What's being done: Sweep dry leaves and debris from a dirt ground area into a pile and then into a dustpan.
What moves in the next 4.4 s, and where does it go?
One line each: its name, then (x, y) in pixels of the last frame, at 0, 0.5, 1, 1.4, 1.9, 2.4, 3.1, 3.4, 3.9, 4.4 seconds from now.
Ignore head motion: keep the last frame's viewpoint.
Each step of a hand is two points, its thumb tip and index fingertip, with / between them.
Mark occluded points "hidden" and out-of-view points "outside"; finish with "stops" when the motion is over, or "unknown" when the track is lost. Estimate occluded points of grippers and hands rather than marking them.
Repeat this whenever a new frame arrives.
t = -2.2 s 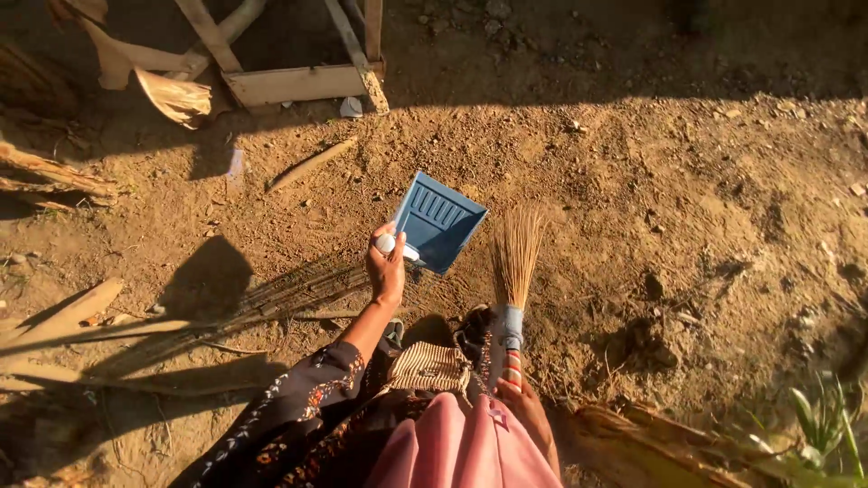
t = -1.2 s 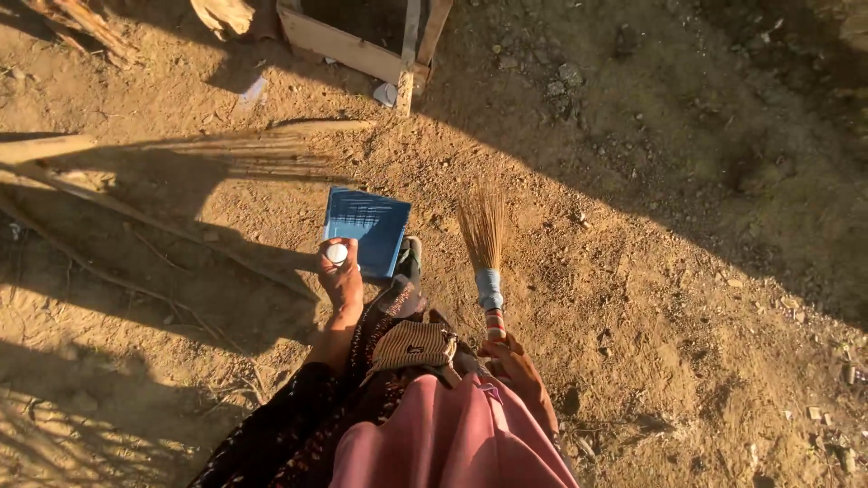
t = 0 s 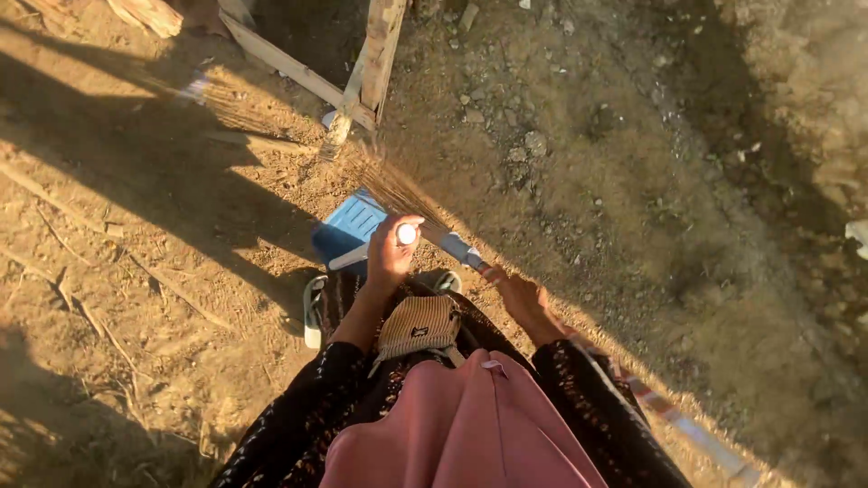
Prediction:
blue long-handled dustpan: (353, 230) (439, 215) (392, 171) (407, 166) (406, 122) (428, 79) (465, 148) (505, 151) (601, 162) (682, 260)
straw broom with striped handle: (481, 267) (517, 124) (428, 83) (367, 74) (302, 49) (320, 27) (367, 93) (403, 115) (507, 144) (593, 226)
wooden frame of planks and posts: (309, 54) (309, 54) (309, 54) (309, 54) (309, 54) (320, 52) (351, 80) (367, 115) (425, 123) (444, 141)
left hand: (418, 229)/(416, 217) (454, 220)/(440, 188) (439, 148)/(413, 132) (368, 114)/(339, 94) (328, 67)/(302, 66) (352, 45)/(329, 47) (394, 110)/(372, 110) (428, 121)/(405, 126) (529, 143)/(511, 148) (604, 230)/(592, 235)
right hand: (490, 273)/(487, 274) (499, 135)/(489, 136) (425, 94)/(419, 91) (355, 104)/(355, 103) (392, 24)/outside (378, 23)/outside (461, 42)/(460, 1) (523, 45)/(521, 11) (609, 62)/(603, 29) (629, 93)/(627, 62)

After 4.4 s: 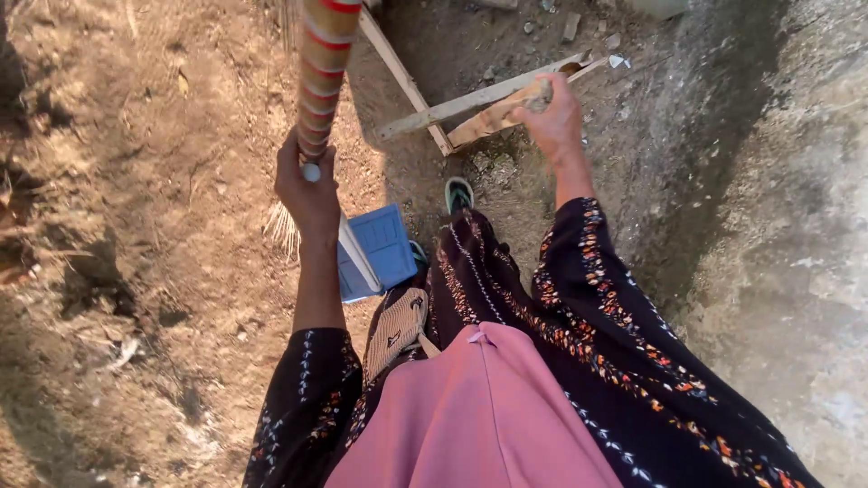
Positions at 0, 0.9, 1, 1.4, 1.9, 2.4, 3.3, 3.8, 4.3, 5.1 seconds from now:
blue long-handled dustpan: (373, 252) (466, 313) (457, 318) (477, 321) (454, 324) (360, 288) (190, 142) outside outside outside
straw broom with striped handle: (315, 125) (497, 218) (532, 233) (558, 234) (528, 227) (475, 224) (339, 134) (315, 49) (291, 31) outside
wooden frame of planks and posts: (431, 75) (492, 164) (493, 165) (491, 161) (489, 167) (490, 160) stops
left hand: (330, 147)/(300, 125) (480, 240)/(474, 216) (517, 244)/(515, 220) (540, 251)/(542, 227) (509, 245)/(507, 218) (446, 230)/(447, 206) (120, 91)/(91, 86) outside outside outside
right hand: (517, 109)/(539, 79) (649, 255)/(701, 227) (656, 247)/(715, 234) (666, 229)/(705, 226) (675, 259)/(709, 249) (466, 249)/(467, 196) (353, 174)/(359, 169) (314, 78)/(320, 86) (281, 59)/(289, 68) outside

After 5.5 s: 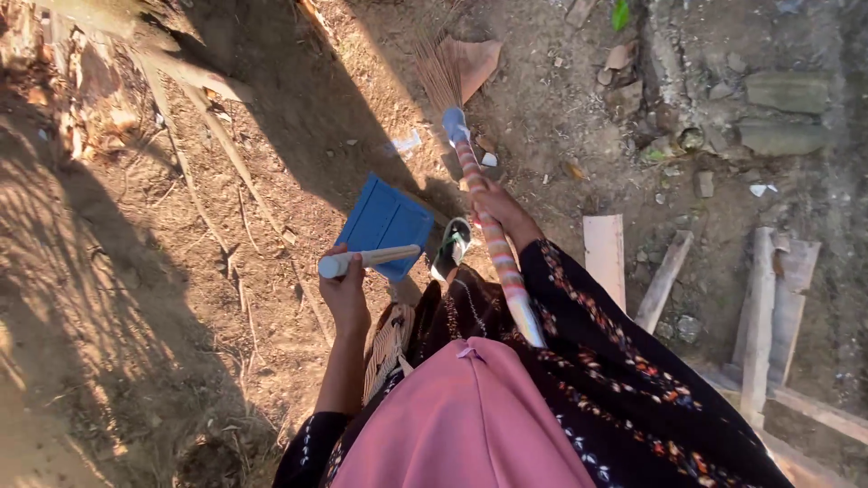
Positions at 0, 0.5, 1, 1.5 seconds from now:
blue long-handled dustpan: (385, 228) (377, 165) (369, 131) (343, 116)
straw broom with striped handle: (472, 174) (488, 219) (432, 148) (424, 201)
left hand: (356, 258)/(343, 249) (361, 190)/(350, 178) (352, 149)/(346, 136) (340, 137)/(334, 124)
right hand: (469, 194)/(468, 193) (491, 241)/(489, 236) (424, 169)/(429, 164) (422, 227)/(429, 223)

